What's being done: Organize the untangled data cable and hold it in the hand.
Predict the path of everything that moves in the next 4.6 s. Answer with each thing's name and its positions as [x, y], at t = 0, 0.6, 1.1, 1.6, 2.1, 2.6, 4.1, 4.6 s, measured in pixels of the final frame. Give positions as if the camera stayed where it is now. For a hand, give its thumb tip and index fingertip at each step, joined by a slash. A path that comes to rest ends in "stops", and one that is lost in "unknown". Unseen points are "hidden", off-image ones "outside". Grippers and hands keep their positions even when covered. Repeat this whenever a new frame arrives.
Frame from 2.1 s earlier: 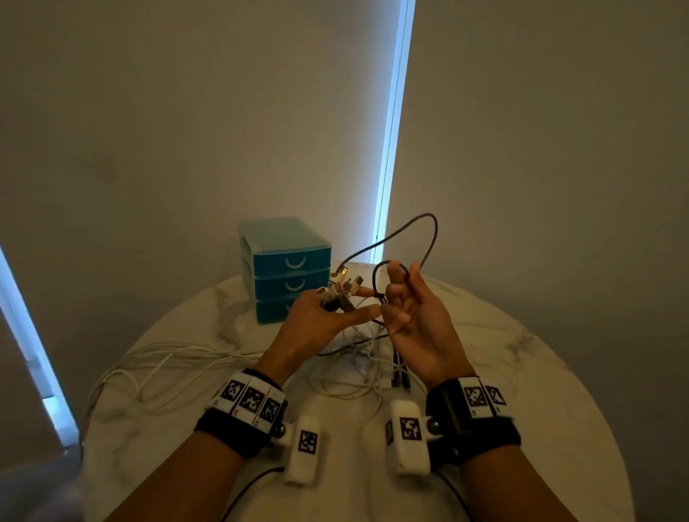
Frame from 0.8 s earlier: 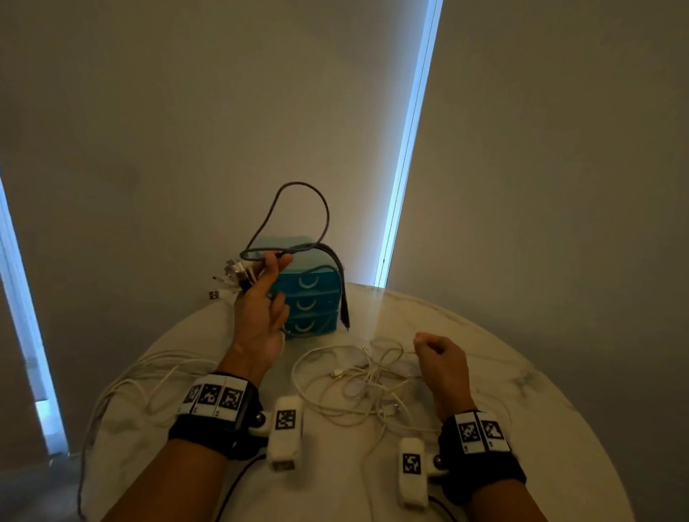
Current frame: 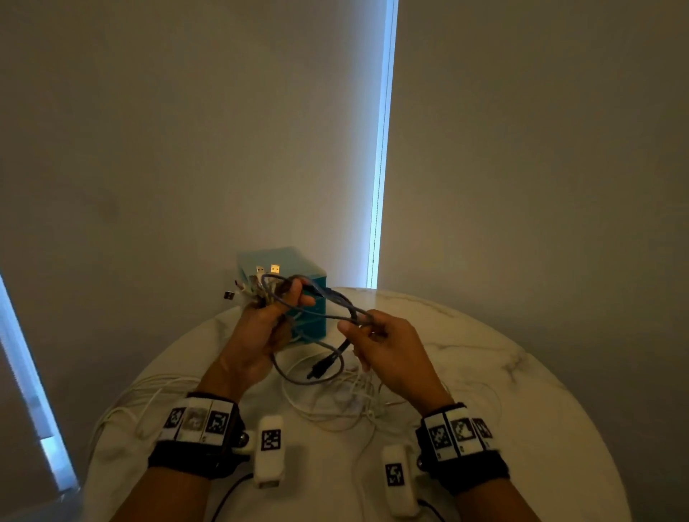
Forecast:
bundle of data cables: [262, 287] outside outside outside [140, 309] [287, 312] [292, 315] [278, 312]
dark multi-head charging cable: [323, 312] [247, 445] [184, 463] [68, 421] hidden hidden hidden hidden
white data cable: [323, 398] [323, 398] [323, 398] [323, 398] [323, 398] [323, 398] [344, 374] [346, 356]
left hand: [292, 286]/[307, 289] outside [38, 313]/[21, 325] outside [244, 319]/[243, 298] [311, 316]/[309, 312] [321, 312]/[315, 311] [308, 302]/[305, 314]
right hand: [346, 322]/[347, 329] [451, 279]/[452, 277] [211, 374]/[219, 374] [207, 265]/[186, 254] [171, 290]/[165, 279] [297, 286]/[283, 287] [359, 325]/[356, 324] [386, 315]/[374, 313]

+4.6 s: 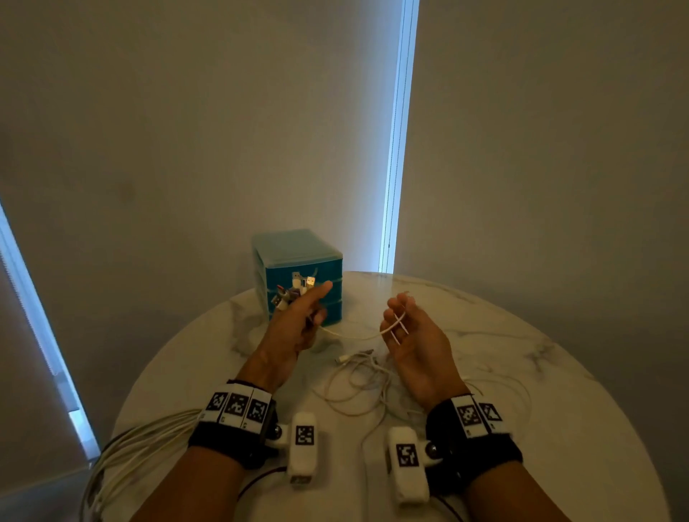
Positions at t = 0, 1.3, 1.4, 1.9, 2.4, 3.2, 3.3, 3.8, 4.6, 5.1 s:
bundle of data cables: [294, 293] [308, 301] [295, 293] [275, 294] [321, 303] [255, 269] [257, 267] [74, 187] [337, 344] [342, 328]
white data cable: [366, 339] [348, 394] [351, 378] [340, 353] [350, 361] [327, 365] [318, 372] [159, 315] hidden hidden
white data cable: [371, 428] [371, 428] [371, 428] [371, 428] [371, 428] [371, 428] [371, 428] [371, 428] [371, 428] [390, 435]
thin tangled pinkish cable: [377, 382] [377, 382] [377, 382] [377, 382] [377, 382] [377, 382] [377, 382] [377, 382] [404, 337] [414, 330]
left hand: [325, 283]/[322, 295] [343, 299]/[345, 312] [329, 284]/[335, 299] [299, 285]/[307, 296] [347, 299]/[353, 309] [291, 261]/[294, 271] [293, 265]/[297, 275] [96, 182]/[101, 217] [365, 373]/[346, 372] [366, 345]/[342, 352]
right hand: [406, 298]/[394, 296] [342, 340]/[325, 355] [354, 317]/[338, 328] [401, 296]/[386, 276] [355, 333]/[360, 337] [410, 298]/[419, 306] [405, 307]/[399, 311] [373, 313]/[365, 316] [407, 315]/[403, 317] [387, 405]/[398, 389]

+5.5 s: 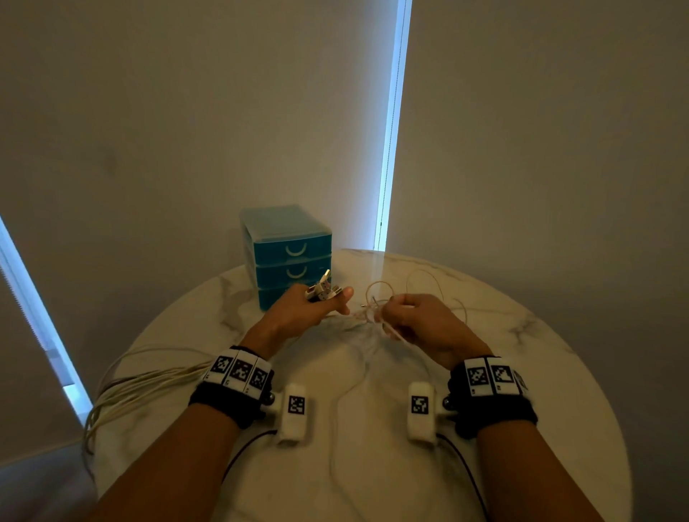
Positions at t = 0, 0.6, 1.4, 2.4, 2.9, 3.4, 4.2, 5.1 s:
bundle of data cables: [324, 290] [322, 292] [324, 305] [287, 282] [302, 284] [299, 294] [257, 266] [216, 260]
white data cable: [361, 371] [344, 352] [343, 290] [346, 357] [341, 341] [349, 357] [324, 357] [336, 309]
thin tangled pinkish cable: [393, 301] [393, 301] [368, 301] [347, 307] [380, 308] [361, 304] [403, 322] [352, 305]
left hand: [347, 288]/[345, 311] [354, 293]/[354, 301] [347, 303]/[355, 332] [312, 273]/[307, 304] [334, 290]/[329, 305] [324, 291]/[316, 317] [270, 246]/[291, 269] [235, 232]/[253, 257]
right hand: [380, 312]/[378, 318] [358, 284]/[367, 295] [396, 275]/[385, 270] [369, 290]/[351, 285] [358, 296]/[339, 311] [375, 317]/[362, 314] [335, 301]/[327, 283] [357, 313]/[360, 314]

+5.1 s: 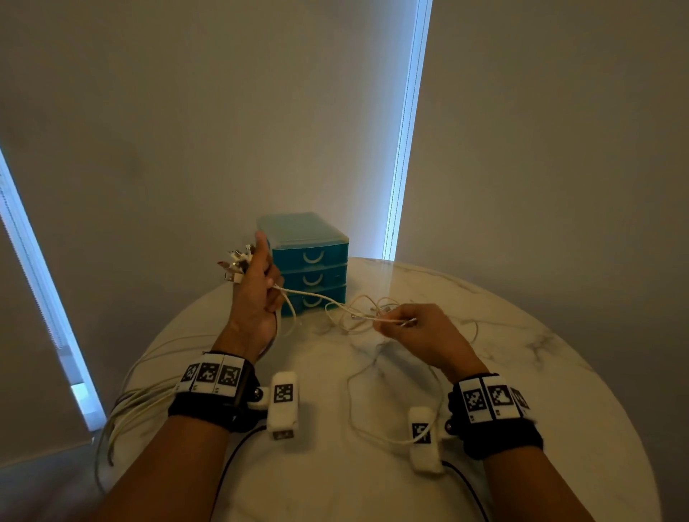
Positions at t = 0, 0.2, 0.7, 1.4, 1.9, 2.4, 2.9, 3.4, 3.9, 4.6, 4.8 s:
bundle of data cables: [239, 265] [253, 260] [342, 303] [293, 269] [321, 282] [310, 273] [283, 265] [297, 267] [54, 230] [39, 223] [135, 231]
white data cable: [361, 317] [363, 324] [367, 377] [358, 287] [368, 285] [352, 281] [334, 274] [341, 279] [249, 269] [92, 323] [149, 343]
thin tangled pinkish cable: [371, 314] [374, 314] [415, 317] [367, 313] [372, 313] [371, 313] [394, 316] [427, 329] stops
left hand: [258, 238]/[275, 263] [292, 244]/[290, 258] [376, 311]/[363, 325] [324, 270]/[319, 274] [357, 289]/[348, 292] [337, 268]/[334, 271] [318, 260]/[321, 272] [332, 267]/[328, 272] [100, 217]/[108, 248] [107, 225]/[77, 255] [200, 239]/[169, 262]
right hand: [375, 322]/[378, 324] [401, 294]/[407, 307] [381, 324]/[380, 294] [393, 278]/[387, 278] [408, 272]/[398, 268] [400, 276]/[391, 272] [375, 312]/[385, 319] [361, 294]/[357, 306] [317, 314]/[335, 325] [220, 253]/[209, 249] [222, 276]/[219, 258]

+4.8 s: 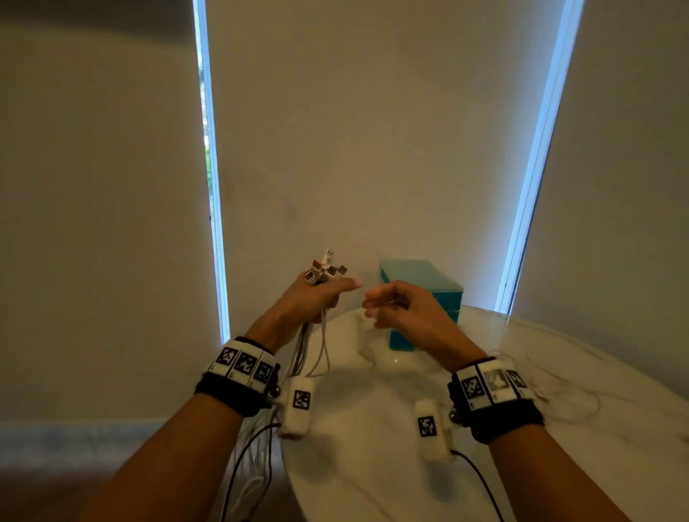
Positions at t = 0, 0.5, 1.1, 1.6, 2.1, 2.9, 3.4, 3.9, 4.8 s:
bundle of data cables: [324, 272] [420, 308] [443, 324] [449, 336] [457, 341] stops
left hand: [362, 281]/[341, 295] [454, 327]/[437, 331] [480, 345]/[468, 352] [489, 345]/[474, 352] [448, 301]/[456, 312] [447, 342]/[442, 332] [452, 334]/[457, 323] [450, 333]/[452, 328] [464, 314]/[463, 322]
right hand: [371, 309]/[369, 296] [382, 350]/[372, 342] [416, 346]/[415, 332] [430, 358]/[424, 349] [447, 348]/[432, 360] [448, 350]/[424, 355] [450, 351]/[433, 357] [451, 352]/[430, 360] [446, 352]/[426, 366]

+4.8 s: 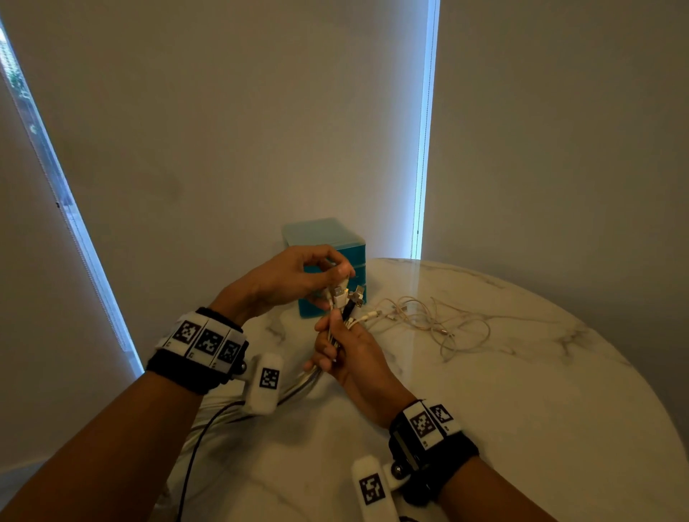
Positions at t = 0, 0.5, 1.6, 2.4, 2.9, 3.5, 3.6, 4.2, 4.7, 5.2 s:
bundle of data cables: [344, 303] [345, 303] [352, 309] [356, 304] [361, 312] [356, 298] [357, 299] [358, 297] [355, 299] [351, 303]
left hand: [348, 268]/[350, 276] [334, 273]/[338, 275] [345, 284]/[348, 290] [333, 262]/[345, 266] [308, 217]/[312, 239] [347, 264]/[342, 286] [348, 265]/[344, 284] [355, 269]/[351, 286] [333, 261]/[351, 279] [330, 268]/[348, 283]
right hand: [335, 311]/[316, 331] [340, 307]/[318, 324] [346, 297]/[321, 331] [350, 302]/[320, 321] [358, 304]/[345, 320] [352, 304]/[338, 317] [354, 302]/[336, 318] [353, 299]/[326, 310] [353, 303]/[331, 320] [350, 307]/[335, 320]

